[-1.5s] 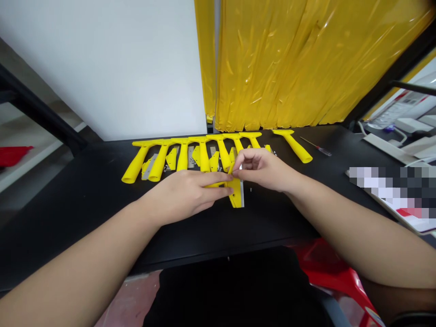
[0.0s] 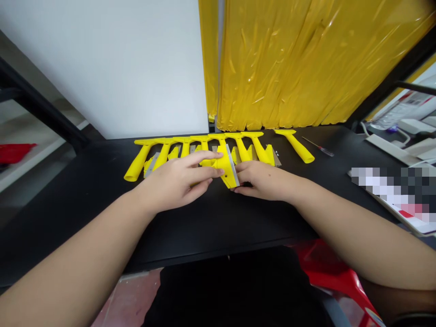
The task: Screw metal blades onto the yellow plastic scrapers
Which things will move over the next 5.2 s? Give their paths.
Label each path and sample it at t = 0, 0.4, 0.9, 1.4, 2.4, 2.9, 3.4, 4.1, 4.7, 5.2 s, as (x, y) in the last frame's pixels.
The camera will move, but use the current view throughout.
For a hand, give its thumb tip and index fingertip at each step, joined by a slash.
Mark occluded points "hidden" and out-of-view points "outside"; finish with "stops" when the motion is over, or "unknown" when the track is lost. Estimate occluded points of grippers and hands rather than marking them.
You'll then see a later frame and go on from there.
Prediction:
yellow scraper with metal blade: (210, 165) (212, 166) (212, 169) (216, 169) (214, 166) (191, 183) (189, 178) (195, 185) (190, 182) (188, 179)
small silver screw: hidden hidden hidden (237, 194) (237, 194) (237, 194) (236, 165) (233, 163) (231, 161) (224, 156)
left hand: (207, 179)/(220, 176) (208, 179)/(220, 178) (208, 181)/(220, 180) (211, 181)/(224, 181) (211, 180)/(227, 175) (211, 165)/(212, 151) (206, 157)/(202, 144) (214, 164)/(211, 154) (210, 163)/(207, 152) (206, 158)/(202, 149)
right hand: (236, 191)/(237, 194) (243, 196)/(240, 199) (244, 194)/(243, 197) (230, 186)/(232, 182) (236, 170)/(239, 160) (239, 195)/(237, 199) (236, 171)/(239, 168) (231, 168)/(238, 160) (280, 125)/(285, 124) (310, 147)/(315, 148)

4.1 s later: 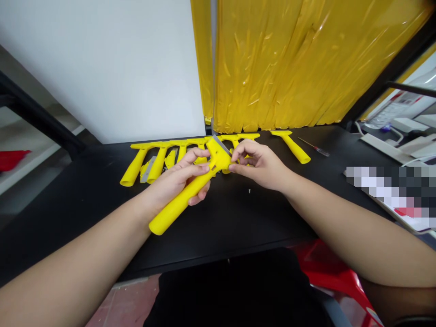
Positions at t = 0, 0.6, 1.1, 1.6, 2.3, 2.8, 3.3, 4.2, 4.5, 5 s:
yellow scraper with metal blade: (192, 189) (187, 186) (185, 183) (183, 177) (186, 180) stops
small screwdriver: (315, 147) (313, 147) (312, 147) (286, 131) (242, 157) (240, 154) stops
small silver screw: (229, 166) (227, 164) (220, 159) (213, 151) (214, 152) (215, 152) (213, 150) (208, 146) stops
left hand: (211, 167)/(208, 157) (207, 166)/(203, 155) (203, 162)/(199, 152) (197, 156)/(193, 146) (203, 159)/(195, 149) (206, 165)/(198, 156) (206, 163)/(196, 155) stops
right hand: (227, 171)/(235, 163) (275, 127)/(281, 126) (307, 148)/(311, 149) (280, 136)/(283, 132) (243, 166)/(239, 160) (241, 160)/(236, 157) (236, 160)/(242, 158) (237, 155)/(246, 157) (238, 151)/(242, 162) (236, 156)/(244, 160)

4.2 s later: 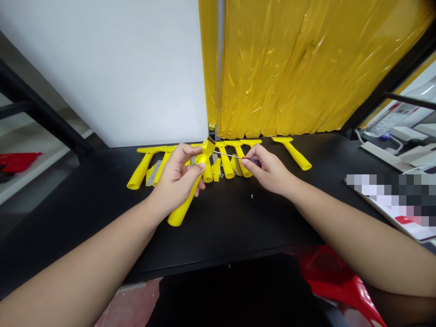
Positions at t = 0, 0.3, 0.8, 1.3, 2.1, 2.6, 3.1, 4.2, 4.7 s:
yellow scraper with metal blade: (193, 184) (194, 185) (194, 185) (194, 186) (194, 185) (193, 186) (193, 187) (194, 195) (200, 211)
small screwdriver: (241, 158) (241, 160) (242, 160) (242, 161) (243, 160) (242, 161) (243, 164) (260, 172) (249, 176)
small silver screw: (214, 153) (216, 154) (216, 153) (216, 152) (217, 153) (217, 153) (218, 152) (231, 175) (242, 200)
small silver screw: (251, 195) (251, 195) (251, 195) (251, 195) (251, 195) (251, 195) (251, 195) (244, 178) (232, 182)
left hand: (208, 166)/(197, 158) (209, 169)/(199, 159) (209, 169)/(199, 159) (208, 168)/(200, 159) (207, 169)/(199, 160) (206, 166)/(199, 158) (207, 169)/(194, 161) (214, 173)/(212, 168) (225, 191)/(229, 187)
right hand: (241, 161)/(249, 163) (241, 157)/(245, 167) (239, 162)/(247, 165) (239, 164)/(248, 163) (242, 153)/(251, 172) (243, 164)/(254, 175) (240, 161)/(252, 173) (246, 181)/(246, 182) (232, 184)/(236, 185)

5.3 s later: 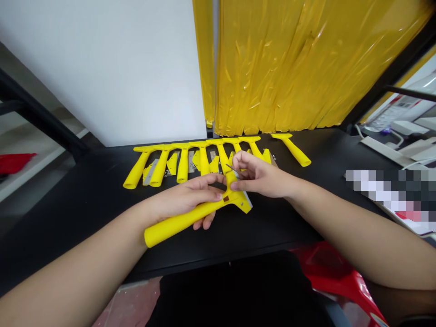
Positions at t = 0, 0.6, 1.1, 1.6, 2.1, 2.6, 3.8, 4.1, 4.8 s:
yellow scraper with metal blade: (198, 213) (191, 192) (192, 194) (194, 195) (193, 190) (193, 189) (192, 188) (192, 188) (193, 182)
small screwdriver: (241, 174) (250, 158) (244, 162) (239, 158) (238, 161) (236, 165) (236, 161) (237, 163) (238, 168)
small silver screw: (242, 203) (229, 169) (228, 169) hidden hidden hidden hidden hidden hidden
small silver screw: (230, 183) (214, 159) (213, 159) hidden hidden hidden hidden hidden hidden
left hand: (226, 194)/(229, 191) (210, 169)/(212, 164) (212, 170)/(210, 164) (210, 168)/(204, 155) (207, 170)/(204, 153) (206, 169)/(204, 151) (207, 169)/(202, 159) (206, 168)/(204, 160) (208, 171)/(210, 163)
right hand: (230, 191)/(239, 172) (248, 164)/(249, 160) (244, 168)/(244, 167) (245, 156)/(240, 160) (240, 157)/(243, 170) (236, 159)/(239, 177) (235, 165)/(244, 167) (237, 159)/(246, 175) (237, 164)/(253, 180)

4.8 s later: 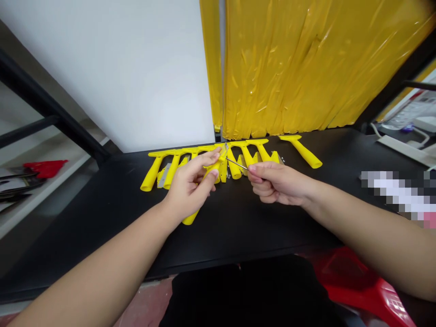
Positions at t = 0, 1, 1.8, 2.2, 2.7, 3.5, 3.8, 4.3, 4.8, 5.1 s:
yellow scraper with metal blade: (204, 184) (202, 174) (210, 174) (226, 161) (278, 149) (279, 150) stops
small screwdriver: (247, 170) (262, 154) (220, 214) (232, 205) (292, 158) (287, 161) (289, 161) stops
left hand: (218, 174)/(220, 166) (214, 167)/(203, 153) (210, 153)/(201, 153) (222, 158)/(216, 151) (218, 167)/(217, 164) (222, 172)/(220, 174) (223, 173)/(221, 175) (225, 175)/(222, 177) stops
right hand: (246, 167)/(262, 182) (251, 168)/(259, 166) (220, 233)/(202, 207) (229, 204)/(222, 186) (282, 162)/(278, 154) (281, 165)/(278, 159) (285, 164)/(282, 159) (287, 163)/(285, 159) (288, 166)/(289, 159) (289, 167)/(289, 159)

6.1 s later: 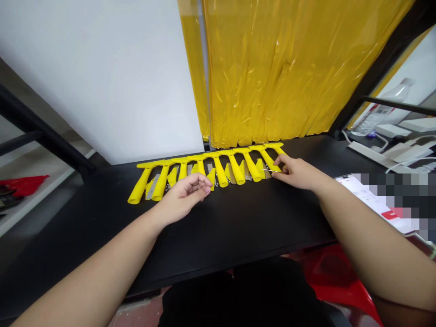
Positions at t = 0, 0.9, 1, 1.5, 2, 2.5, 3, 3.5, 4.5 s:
small screwdriver: (276, 172) (262, 161) (260, 159) (252, 153) (259, 143) (269, 130) (307, 159) (306, 160) (305, 162)
yellow scraper without blade: (251, 166) (251, 165) (250, 165) (249, 160) (216, 171) (193, 188) (193, 192) stops
left hand: (213, 189)/(210, 190) (210, 188)/(208, 189) (211, 188)/(208, 189) (210, 189)/(208, 190) (212, 186)/(216, 177) (200, 174)/(203, 179) (203, 176)/(206, 180) (204, 177)/(207, 181) (206, 179)/(204, 187)
right hand: (274, 175)/(276, 169) (246, 164)/(251, 161) (246, 164)/(251, 160) (248, 161)/(251, 157) (222, 181)/(230, 173) (269, 139)/(266, 136) (302, 158)/(304, 160) (271, 162)/(266, 161) (265, 164)/(257, 160)

